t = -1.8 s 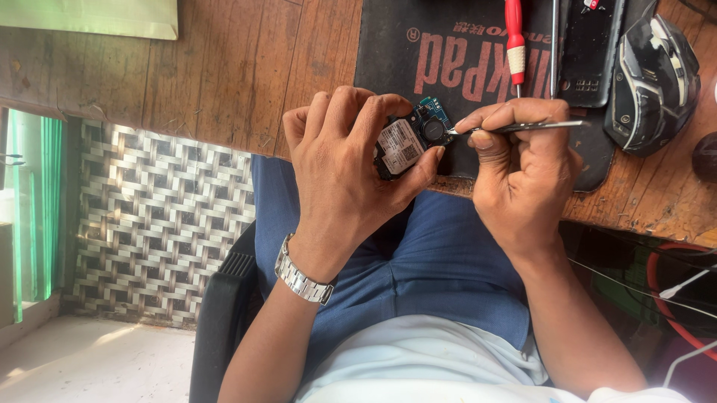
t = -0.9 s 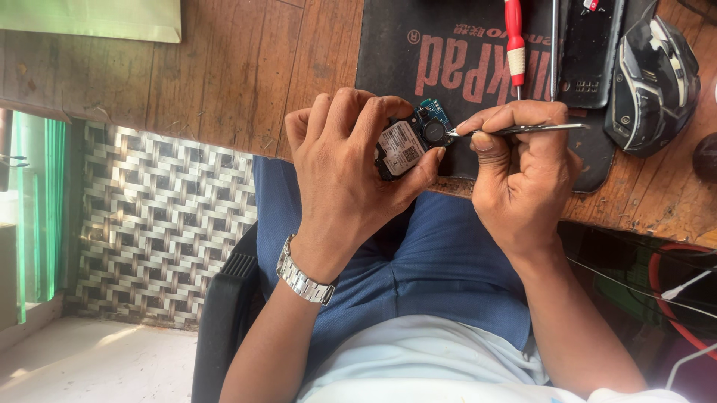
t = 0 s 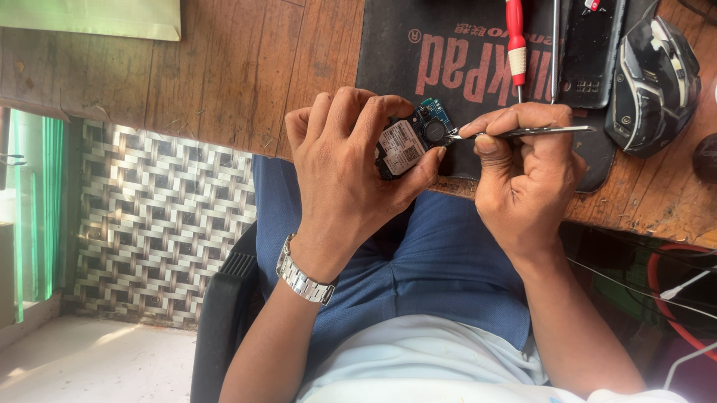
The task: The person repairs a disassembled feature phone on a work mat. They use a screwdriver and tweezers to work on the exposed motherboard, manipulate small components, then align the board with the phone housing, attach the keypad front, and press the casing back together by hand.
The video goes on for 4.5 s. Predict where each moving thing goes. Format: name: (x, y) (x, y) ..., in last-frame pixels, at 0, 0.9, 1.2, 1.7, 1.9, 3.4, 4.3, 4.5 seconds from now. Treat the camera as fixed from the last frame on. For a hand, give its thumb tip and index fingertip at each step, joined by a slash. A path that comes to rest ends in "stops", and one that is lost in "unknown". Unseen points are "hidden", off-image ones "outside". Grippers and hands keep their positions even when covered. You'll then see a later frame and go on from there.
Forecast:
blue phone motherboard with screen: (411, 139) (413, 143) (410, 142) (410, 142) (408, 142) (407, 137) (415, 112) (415, 110)
curved metal tweezers: (521, 132) (559, 98) (588, 97) (565, 132) (573, 129) hidden (486, 100) (486, 100)
left hand: (446, 155)/(403, 116) (444, 169)/(430, 115) (435, 177)/(418, 98) (424, 173)/(416, 112) (426, 174)/(415, 113) (424, 166)/(407, 106) (430, 141)/(429, 80) (431, 142)/(423, 81)
right hand: (476, 124)/(501, 129) (505, 103)/(542, 92) (530, 103)/(570, 93) (524, 128)/(545, 128) (531, 124)/(550, 123) (503, 119)/(517, 131) (533, 98)/(546, 86) (534, 101)/(547, 90)

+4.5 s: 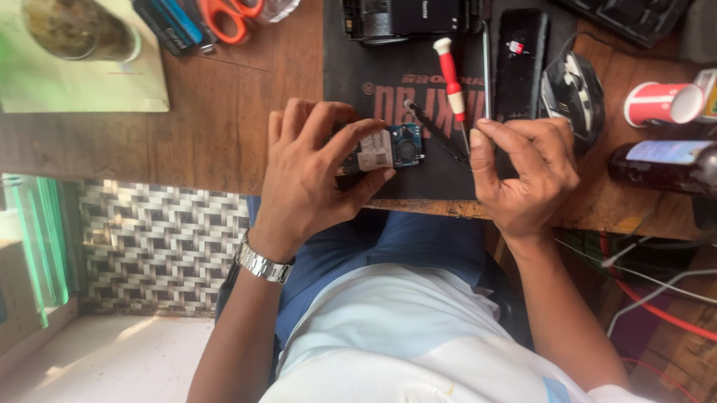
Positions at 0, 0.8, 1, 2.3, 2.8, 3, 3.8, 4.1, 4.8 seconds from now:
blue phone motherboard with screen: (374, 149) (368, 147) (362, 144) (354, 133) (363, 139) (363, 141) (365, 141) stops
left hand: (390, 172)/(378, 126) (376, 165)/(369, 126) (364, 164)/(357, 130) (333, 166)/(331, 132) (350, 164)/(337, 133) (344, 165)/(334, 130) (357, 164)/(341, 125) (323, 143)/(313, 108) (235, 158)/(217, 155)
right hand: (474, 130)/(483, 122) (462, 218)/(476, 208) (500, 273)/(519, 258) (519, 307)/(528, 301) (515, 296)/(522, 289) (508, 290)/(515, 283) (696, 380)/(693, 369) (551, 297)/(558, 290) (527, 243)/(531, 237)

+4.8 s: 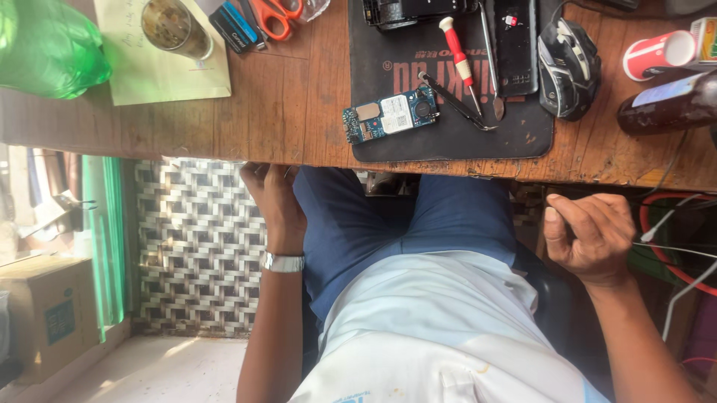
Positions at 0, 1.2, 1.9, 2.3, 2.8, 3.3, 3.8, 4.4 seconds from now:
red and cream screwdriver: (462, 64) (462, 64) (462, 64) (462, 64) (462, 64) (462, 64) (462, 64) (454, 88)
black phone rear housing frame: (414, 8) (414, 8) (414, 8) (407, 6) (387, 41) (376, 40) (337, 26) (359, 18)
flat black phone battery: (426, 6) (426, 6) (426, 6) (418, 3) (393, 37) (380, 37) (347, 19) (376, 12)
left hand: (277, 150)/(262, 152) (264, 134)/(249, 129) (363, 80)/(348, 53) (316, 56)/(312, 39) (375, 80)/(331, 14) (366, 77)/(327, 21) (339, 61)/(287, 17) (362, 43)/(316, 4)
right hand: (551, 205)/(553, 197) (438, 148)/(448, 114) unknown

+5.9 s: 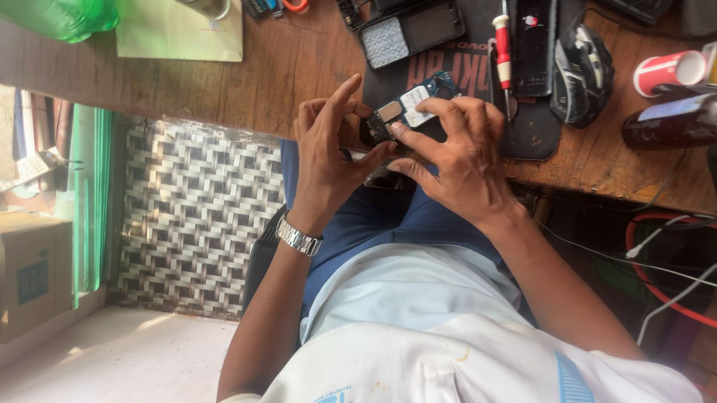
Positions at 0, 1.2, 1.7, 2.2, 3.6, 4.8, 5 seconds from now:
blue phone motherboard with screen: (411, 107) (466, 106) (448, 98) (451, 96) (455, 93) (507, 89) (510, 93)
black phone rear housing frame: (370, 9) (370, 9) outside outside (395, 2) (426, 100) (431, 105)
left hand: (392, 152)/(359, 77) (456, 147)/(444, 111) (397, 3)/outside (402, 9)/outside (352, 26)/outside (427, 125)/(406, 82) (436, 132)/(405, 63)
right hand: (394, 169)/(401, 133) (454, 109)/(463, 91) (442, 106)/(487, 49) (444, 105)/(485, 54) (445, 101)/(490, 54) (520, 91)/(517, 78) (537, 92)/(522, 77)

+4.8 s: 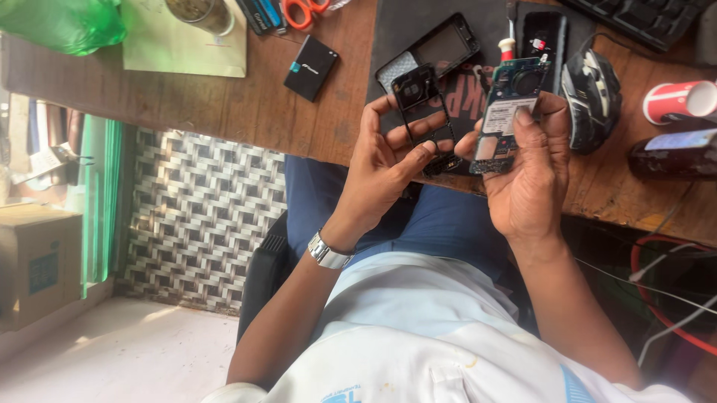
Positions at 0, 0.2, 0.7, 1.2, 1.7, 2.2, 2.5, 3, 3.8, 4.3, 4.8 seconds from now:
blue phone motherboard with screen: (509, 116) (512, 121) (453, 129) (448, 130) (444, 134) (433, 126) (434, 130) (444, 127) (435, 132) (442, 134) (442, 137)
black phone rear housing frame: (427, 121) (432, 126) (431, 118) (443, 132) (440, 136) (430, 129) (434, 132) (444, 127) (435, 130) (442, 137) (442, 139)
left hand: (428, 146)/(408, 102) (436, 154)/(408, 83) (443, 157)/(409, 76) (437, 168)/(414, 80) (429, 143)/(413, 92) (403, 113)/(415, 88) (407, 120)/(413, 94) (412, 141)/(410, 122) (409, 133)/(406, 110) (424, 116)/(409, 97) (431, 116)/(410, 97)
right hand: (522, 118)/(519, 105) (539, 121)/(524, 105) (436, 148)/(462, 112) (424, 152)/(443, 115) (426, 153)/(433, 122) (443, 149)/(468, 118) (455, 148)/(464, 136) (467, 148)/(473, 149) (461, 157)/(471, 148) (457, 157)/(469, 138) (434, 187)/(467, 137)

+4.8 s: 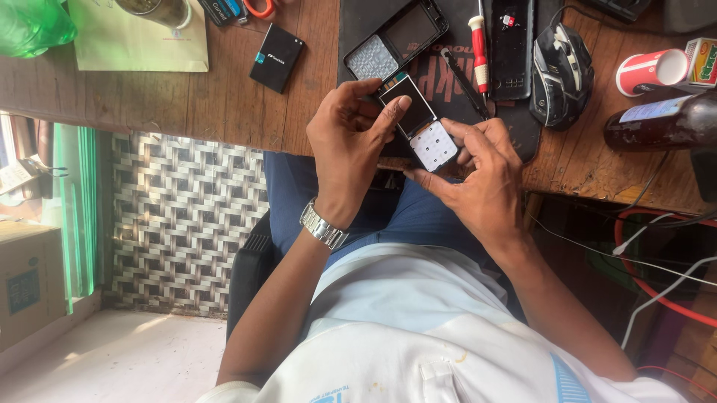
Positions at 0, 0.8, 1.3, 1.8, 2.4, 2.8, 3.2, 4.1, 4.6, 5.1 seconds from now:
blue phone motherboard with screen: (418, 122) (427, 116) (428, 108) (430, 106) (424, 104) (421, 109) (419, 106) (403, 109) (399, 103) (405, 111)
black phone rear housing frame: (418, 124) (427, 118) (428, 110) (430, 108) (424, 106) (422, 107) (419, 109) (401, 111) (399, 106) (403, 113)
black phone front cover with keypad: (395, 41) (395, 41) (365, 49) (365, 97) (386, 113) (416, 111) (473, 103) (469, 98) (472, 92) (445, 94)
left hand: (404, 101)/(382, 83) (370, 78)/(348, 31) (358, 76)/(342, 51) (372, 123)/(349, 111) (383, 137)/(366, 135) (408, 149)/(383, 130) (414, 115)/(380, 78) (421, 104)/(398, 62) (404, 93)/(395, 58) (353, 79)/(394, 41)
right hand: (413, 174)/(443, 121) (418, 167)/(455, 127) (410, 160)/(454, 123) (427, 147)/(458, 108) (434, 136)/(442, 110) (453, 134)/(437, 124) (473, 132)/(459, 108) (503, 127)/(476, 86) (495, 127)/(481, 87) (441, 146)/(452, 98)

